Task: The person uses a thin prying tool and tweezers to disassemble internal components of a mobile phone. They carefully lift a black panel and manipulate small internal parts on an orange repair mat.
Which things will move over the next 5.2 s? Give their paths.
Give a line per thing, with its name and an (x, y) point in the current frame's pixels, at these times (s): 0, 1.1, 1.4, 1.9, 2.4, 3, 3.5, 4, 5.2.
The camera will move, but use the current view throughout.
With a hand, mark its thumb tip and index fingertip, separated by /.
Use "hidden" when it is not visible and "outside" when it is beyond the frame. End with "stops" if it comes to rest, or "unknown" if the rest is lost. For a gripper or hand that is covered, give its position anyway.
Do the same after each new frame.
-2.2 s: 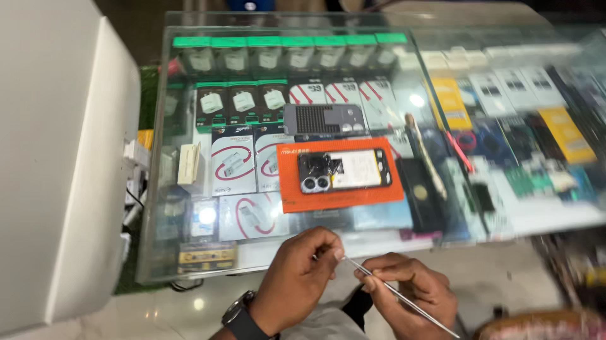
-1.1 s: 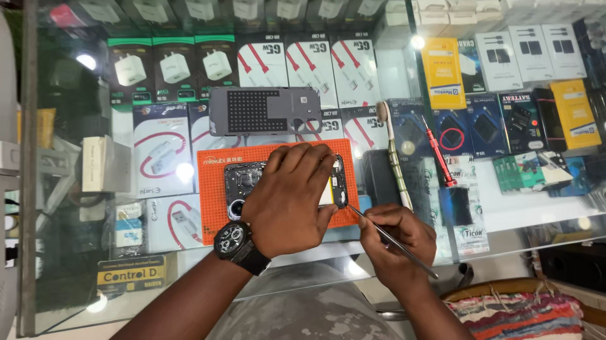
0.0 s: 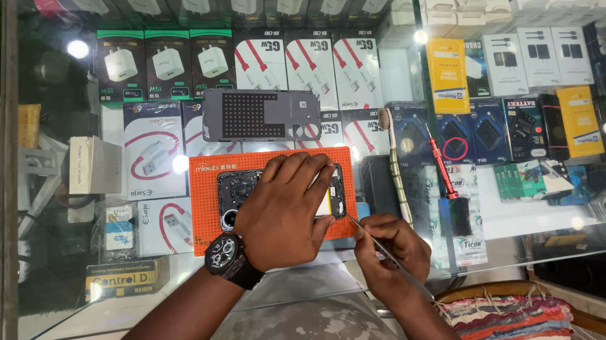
metal tweezers: (391, 258) (396, 253) (391, 254) (391, 248) (398, 250) (387, 244) (398, 246) (391, 232) (396, 233)
right hand: (359, 232)/(369, 233) (363, 231)/(372, 228) (362, 231)/(368, 229) (362, 226)/(370, 224) (370, 228)/(376, 225) (361, 222)/(363, 219) (367, 226)/(372, 226) (360, 212)/(362, 209) (365, 215)/(369, 215)

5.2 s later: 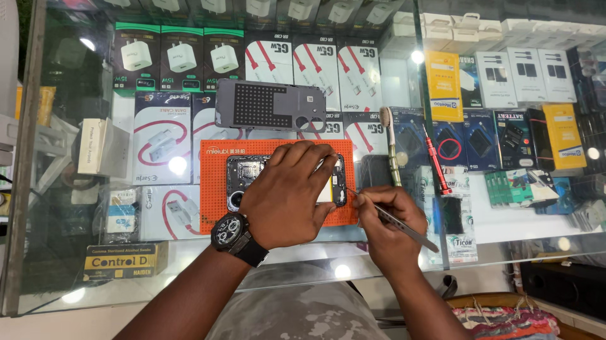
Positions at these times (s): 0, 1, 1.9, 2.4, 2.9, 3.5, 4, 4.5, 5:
metal tweezers: (392, 219) (389, 221) (388, 217) (394, 222) (406, 219) (383, 216) (380, 214) (382, 208) (378, 206)
left hand: (328, 210)/(332, 159) (328, 213)/(331, 161) (329, 213)/(331, 161) (331, 205)/(334, 192) (318, 232)/(307, 233) (324, 205)/(321, 161) stops
right hand: (363, 201)/(367, 200) (358, 196)/(361, 196) (354, 199)/(357, 192) (361, 212)/(357, 196) (382, 204)/(377, 197) (359, 199)/(368, 201) (357, 198)/(363, 199) (358, 191)/(363, 191) (356, 190)/(363, 190)

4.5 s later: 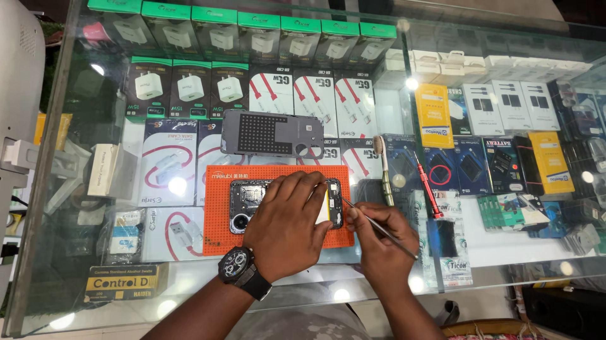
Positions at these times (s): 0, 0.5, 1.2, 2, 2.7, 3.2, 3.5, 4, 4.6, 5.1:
metal tweezers: (379, 229) (375, 227) (378, 229) (377, 230) (382, 228) (377, 226) (391, 225) (399, 225) (390, 231) (379, 228)
left hand: (327, 227)/(322, 185) (327, 227)/(322, 184) (328, 227)/(322, 185) (328, 227)/(322, 185) (328, 227)/(323, 184) (328, 227)/(322, 185) (327, 211)/(336, 188) (330, 201)/(337, 195) (323, 178)/(316, 179) (314, 227)/(308, 183)
right hand: (356, 213)/(360, 212) (354, 211)/(360, 212) (354, 213)/(360, 214) (354, 213)/(360, 214) (357, 212)/(362, 213) (355, 212)/(359, 208) (372, 206)/(374, 201) (386, 207)/(383, 201) (365, 213)/(363, 207) (357, 213)/(359, 210)

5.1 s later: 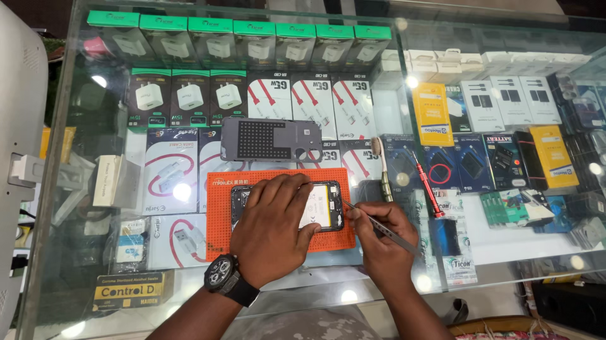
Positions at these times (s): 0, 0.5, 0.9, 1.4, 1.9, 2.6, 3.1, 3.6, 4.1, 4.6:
metal tweezers: (381, 228) (376, 223) (380, 226) (379, 223) (382, 228) (394, 230) (383, 227) stops

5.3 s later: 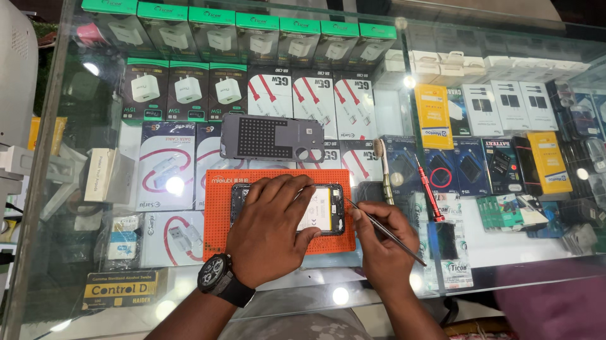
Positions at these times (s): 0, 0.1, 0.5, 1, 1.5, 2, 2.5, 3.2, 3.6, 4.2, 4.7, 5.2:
metal tweezers: (386, 232) (385, 233) (383, 230) (383, 231) (383, 232) (387, 232) (384, 233) (378, 228) (398, 230) (390, 248) (394, 234) (394, 235)
left hand: (316, 233)/(310, 186) (316, 233)/(309, 187) (316, 233)/(309, 187) (315, 233)/(309, 187) (315, 233)/(310, 188) (315, 233)/(310, 186) (316, 233)/(310, 186) (315, 235)/(312, 192) (309, 237)/(314, 201) (305, 230)/(314, 209) stops
right hand: (358, 214)/(361, 207) (355, 216)/(359, 208) (354, 214)/(358, 206) (356, 215)/(358, 206) (355, 215)/(358, 209) (360, 214)/(363, 206) (355, 214)/(359, 210) (349, 212)/(351, 202) (370, 214)/(367, 202) (362, 227)/(371, 230) (365, 220)/(369, 220) (363, 219)/(371, 221)

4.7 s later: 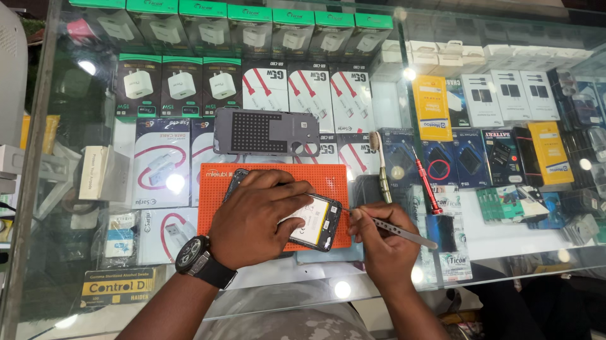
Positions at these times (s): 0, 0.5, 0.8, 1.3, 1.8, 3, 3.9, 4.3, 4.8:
metal tweezers: (390, 229) (389, 229) (388, 227) (389, 225) (388, 224) (372, 220) (369, 254) (369, 265) (369, 266)
left hand: (300, 224)/(309, 201) (299, 225)/(308, 202) (300, 224)/(309, 201) (300, 224)/(309, 200) (301, 225)/(308, 202) (264, 284)/(246, 267) (290, 221)/(253, 167) stops
right hand: (360, 215)/(364, 214) (359, 213)/(367, 215) (360, 214)/(365, 213) (360, 213)/(364, 212) (360, 213)/(362, 207) (352, 203)/(346, 190) (343, 239)/(339, 225) (338, 248)/(346, 246) (340, 248)/(345, 246)

